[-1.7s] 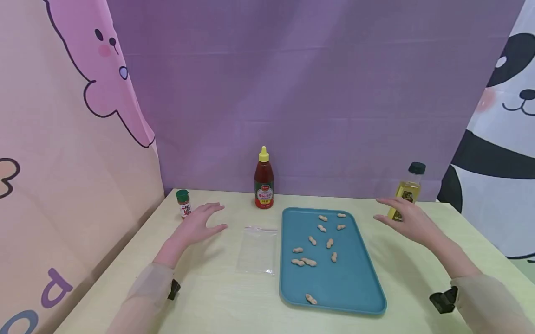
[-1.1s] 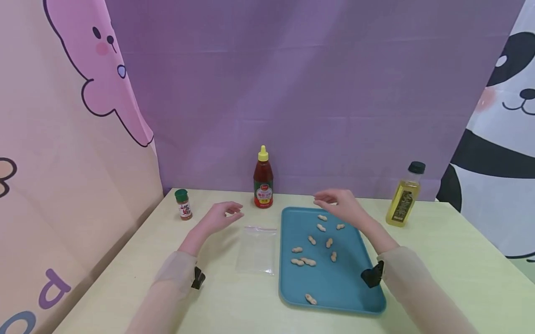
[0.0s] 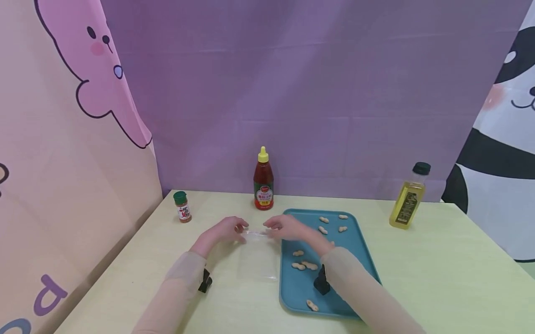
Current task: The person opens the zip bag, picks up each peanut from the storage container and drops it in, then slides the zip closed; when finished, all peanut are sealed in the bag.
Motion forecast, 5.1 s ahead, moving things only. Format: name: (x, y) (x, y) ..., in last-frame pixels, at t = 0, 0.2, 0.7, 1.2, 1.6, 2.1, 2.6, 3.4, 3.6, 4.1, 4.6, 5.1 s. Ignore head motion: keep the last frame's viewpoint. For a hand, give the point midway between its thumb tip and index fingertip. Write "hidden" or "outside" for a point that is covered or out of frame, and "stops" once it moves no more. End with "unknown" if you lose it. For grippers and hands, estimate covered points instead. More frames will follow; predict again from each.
clear plastic zip bag: (259, 256) (259, 257) (246, 253) (251, 243) (257, 237) (259, 235) (263, 226) (262, 220) (263, 222) (263, 219) (262, 219) (259, 221)
left hand: (258, 231) (257, 235) (259, 222) (261, 212) (272, 216) (272, 216) (273, 216) (263, 216) (263, 216) (266, 214) (276, 212) (276, 215)
right hand: (275, 226) (274, 229) (274, 229) (276, 223) (276, 222) (276, 221) (276, 218) (284, 212) (285, 213) (283, 214) (281, 214) (280, 219)

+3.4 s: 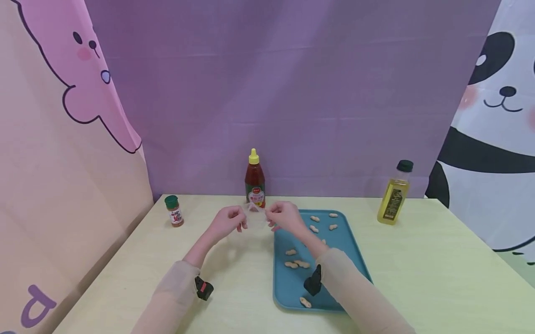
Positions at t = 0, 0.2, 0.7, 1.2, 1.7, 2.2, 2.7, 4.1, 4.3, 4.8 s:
left hand: (256, 217) (255, 217) (259, 215) (268, 212) (268, 216) stops
right hand: (276, 212) (277, 213) (275, 214) (273, 214) (272, 219) (274, 220) (278, 217) (339, 215) (339, 220) (338, 227)

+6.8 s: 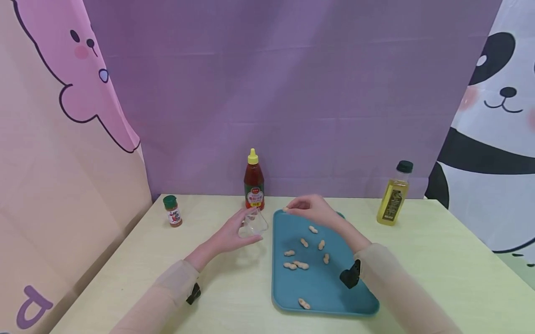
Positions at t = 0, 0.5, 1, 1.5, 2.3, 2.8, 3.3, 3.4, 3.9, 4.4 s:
peanut in shell: (287, 210) (263, 216) (259, 220) hidden hidden hidden hidden hidden hidden hidden
peanut in shell: (313, 229) (313, 229) (313, 229) (313, 229) (313, 229) (313, 229) (312, 230) (312, 230) (313, 229) (307, 213)
right hand: (296, 209) (275, 215) (271, 217) (274, 216) (314, 211) (320, 219) (320, 228) (320, 229) (321, 227) (316, 214)

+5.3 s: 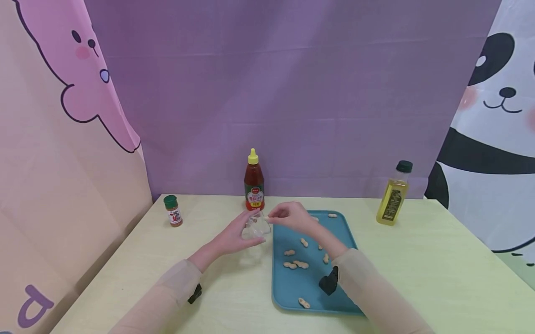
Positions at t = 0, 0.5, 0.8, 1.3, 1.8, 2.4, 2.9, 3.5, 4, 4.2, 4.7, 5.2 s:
peanut in shell: (315, 219) (315, 219) (315, 219) (315, 219) (315, 219) (315, 219) (314, 218) (311, 222) (310, 222) (311, 223) (309, 215) (285, 213)
right hand: (277, 217) (272, 220) (273, 220) (279, 216) (304, 203) (325, 205) (325, 214) (322, 219) (320, 219) (319, 221) (317, 213) (296, 212)

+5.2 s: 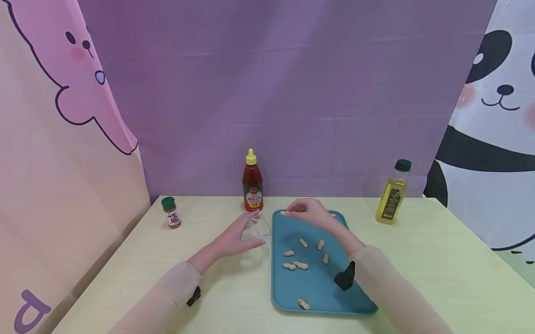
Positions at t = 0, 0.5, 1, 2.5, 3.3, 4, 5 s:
peanut in shell: (284, 213) (263, 223) hidden hidden hidden hidden hidden
peanut in shell: (332, 215) (332, 215) (332, 215) hidden (325, 221) (320, 231) (321, 232)
right hand: (294, 212) (276, 221) (272, 224) (332, 204) (330, 218) (327, 223) (326, 226)

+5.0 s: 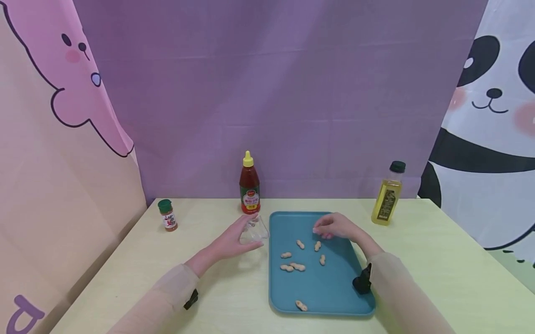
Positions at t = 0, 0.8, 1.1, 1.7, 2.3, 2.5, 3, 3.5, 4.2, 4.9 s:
peanut in shell: (318, 233) (283, 220) (267, 225) (259, 227) hidden hidden hidden hidden hidden hidden
peanut in shell: (318, 246) (318, 246) (318, 246) (318, 246) (318, 246) (318, 246) (318, 246) (317, 248) (319, 250) (297, 221)
right hand: (323, 227) (293, 219) (278, 222) (270, 225) (294, 222) (309, 227) (326, 239) (327, 245) (328, 247) (308, 221)

